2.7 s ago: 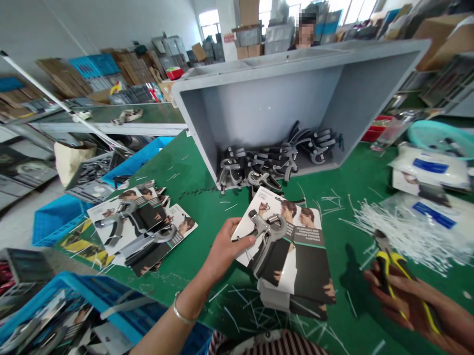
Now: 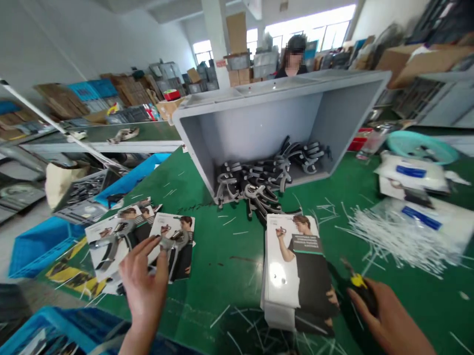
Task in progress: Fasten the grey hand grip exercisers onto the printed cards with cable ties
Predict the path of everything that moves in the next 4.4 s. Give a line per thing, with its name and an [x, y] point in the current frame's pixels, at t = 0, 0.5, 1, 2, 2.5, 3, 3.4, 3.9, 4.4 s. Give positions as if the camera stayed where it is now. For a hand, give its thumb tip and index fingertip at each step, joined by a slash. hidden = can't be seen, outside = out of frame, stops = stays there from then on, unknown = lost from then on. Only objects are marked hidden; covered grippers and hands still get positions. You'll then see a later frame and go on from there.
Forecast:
yellow-handled cutting pliers: [360, 286] [333, 326] stops
printed card with attached grey hand grip: [173, 247] [182, 250] stops
printed backing card: [296, 260] [291, 259] [290, 257] [298, 245] [279, 243] [263, 254] [264, 252] stops
white cable tie: hidden hidden [387, 260] [319, 251] [320, 240] [275, 227] [266, 236] [263, 241] [269, 243]
left hand: [169, 251]/[165, 238] [273, 239]/[267, 226] [285, 246]/[269, 228] [318, 271]/[315, 280] [263, 235]/[260, 226] [237, 236]/[244, 237] unknown
right hand: [345, 291]/[349, 279] [379, 272]/[376, 277] [391, 265]/[388, 268] [313, 261]/[315, 267] [319, 239]/[319, 244] [270, 232]/[267, 234] [263, 240]/[262, 243] [264, 240]/[264, 243] [273, 241]/[273, 241]

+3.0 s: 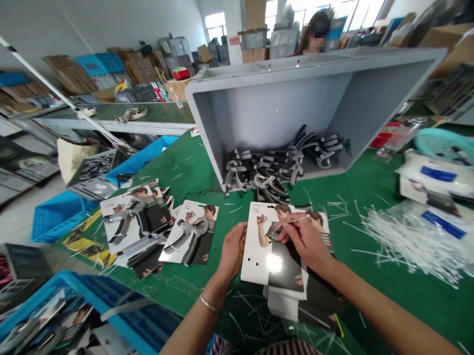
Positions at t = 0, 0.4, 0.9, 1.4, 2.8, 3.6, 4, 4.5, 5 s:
printed backing card: [274, 247] [276, 244] [276, 247] [279, 246] [287, 247] [305, 249] [294, 251] [292, 250] [291, 249]
white cable tie: [290, 221] [279, 228] [275, 234] [282, 236] hidden hidden hidden hidden hidden
white cable tie: hidden hidden hidden hidden [335, 226] [347, 205] [295, 225] [309, 217] [292, 234]
right hand: [284, 225]/[280, 227] [275, 233]/[274, 235] [276, 233]/[275, 235] [287, 234]/[286, 235] [333, 228]/[335, 233] [358, 210]/[351, 210] [296, 225]/[292, 226] [290, 215]/[288, 218] [284, 225]/[279, 222]

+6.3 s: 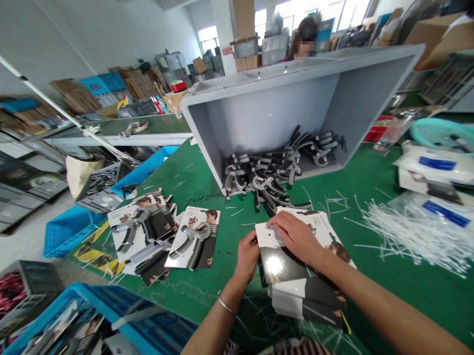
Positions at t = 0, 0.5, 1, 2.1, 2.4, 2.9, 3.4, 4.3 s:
printed backing card: [293, 250] [292, 251] [292, 250] [292, 250] [293, 251] [294, 252] [282, 235] [302, 247]
white cable tie: hidden hidden hidden hidden hidden hidden [259, 238] [284, 265]
left hand: [268, 241]/[268, 231] [267, 238]/[267, 227] [269, 238]/[269, 226] [269, 238]/[260, 223] [271, 242]/[260, 223] [260, 232]/[259, 223] [264, 241]/[263, 238] [285, 222]/[284, 203]
right hand: [277, 226]/[269, 228] [274, 233]/[271, 232] [273, 231]/[270, 233] [272, 236]/[270, 234] [273, 234]/[269, 234] [271, 235]/[271, 236] [350, 207]/[344, 203] [330, 211]/[327, 212]

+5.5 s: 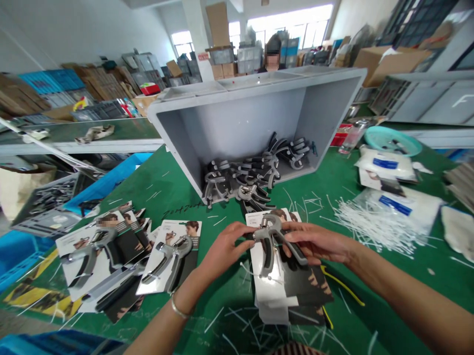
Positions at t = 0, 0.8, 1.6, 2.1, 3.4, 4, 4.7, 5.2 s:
printed backing card: [280, 260] [282, 259] [281, 255] [282, 256] [283, 258] [281, 261] [287, 262] [290, 264]
grey hand grip exerciser: [273, 239] [278, 251] [280, 250] [280, 251] [279, 254] [276, 256] [288, 260] [294, 261]
white cable tie: [259, 275] [259, 275] [258, 275] [258, 275] [272, 279] [269, 277] [285, 286] [295, 286]
left hand: [254, 243]/[259, 232] [280, 242]/[281, 239] [280, 241]/[280, 241] [280, 239]/[277, 241] [262, 277]/[271, 264] [259, 278]/[267, 268] [277, 291]/[287, 286] [293, 289]/[294, 287]
right hand: [286, 237]/[272, 232] [282, 249]/[281, 250] [280, 250]/[282, 255] [280, 244]/[278, 248] [280, 296]/[276, 280] [279, 279]/[283, 286] [294, 289]/[301, 296] [306, 290]/[311, 294]

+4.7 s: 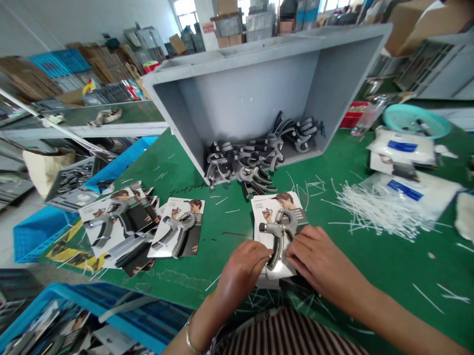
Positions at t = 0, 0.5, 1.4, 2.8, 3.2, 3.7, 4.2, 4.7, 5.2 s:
yellow-handled cutting pliers: [320, 260] [320, 260] [320, 260] [320, 260] [320, 261] [328, 232] [287, 259] [284, 250] [279, 239]
printed backing card: [280, 235] [282, 237] [282, 236] [278, 228] [281, 228] [252, 227] [268, 220] [268, 219] [261, 222]
grey hand grip exerciser: [281, 233] [286, 234] [286, 233] [276, 223] [277, 223] [254, 226] [271, 220] [271, 218] [267, 219]
white cable tie: [276, 254] [285, 255] [287, 260] [268, 247] [270, 242] [260, 247] [248, 253] [247, 252] [242, 255]
left hand: [268, 258]/[278, 255] [283, 257]/[284, 255] [287, 261]/[289, 260] [262, 254]/[266, 241] [273, 234]/[256, 206] [244, 234]/[233, 216] [261, 229]/[254, 199] [260, 228]/[254, 198] [255, 223]/[251, 199]
right hand: [284, 257]/[290, 263] [296, 258]/[300, 262] [292, 260]/[297, 268] [292, 250]/[288, 253] [315, 283]/[323, 246] [334, 245]/[330, 227] [305, 279]/[285, 269] [303, 262]/[283, 260] [284, 252]/[288, 260]

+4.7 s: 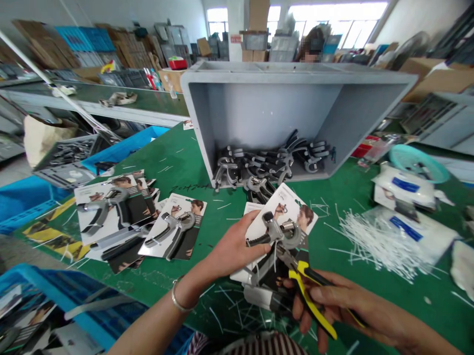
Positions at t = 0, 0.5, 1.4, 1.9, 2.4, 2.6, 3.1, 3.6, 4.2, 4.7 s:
yellow-handled cutting pliers: [305, 280] [293, 263] [264, 274] [260, 278] [310, 295] [326, 301] [326, 307] stops
printed backing card: [276, 237] [268, 238] [260, 214] [254, 218] [170, 225] [177, 227] stops
grey hand grip exerciser: [278, 236] [273, 236] [259, 211] [254, 215] [166, 225] [177, 226] stops
printed backing card: [300, 256] [300, 256] [300, 256] [300, 256] [300, 256] [300, 256] [286, 244] [284, 244] [264, 233] [249, 244]
white cable tie: hidden hidden hidden hidden hidden hidden [352, 226] [298, 226] [310, 225] [270, 230]
left hand: [270, 247]/[268, 213] [265, 240]/[262, 213] [247, 220]/[239, 204] [247, 226]/[234, 208] [170, 219]/[164, 203] [216, 224]/[215, 211] [272, 236]/[262, 214] [275, 237]/[278, 240] [249, 227]/[247, 223] [230, 232]/[233, 231]
right hand: [314, 293]/[290, 286] [291, 277]/[292, 285] [270, 283]/[251, 284] [255, 287]/[246, 298] unknown

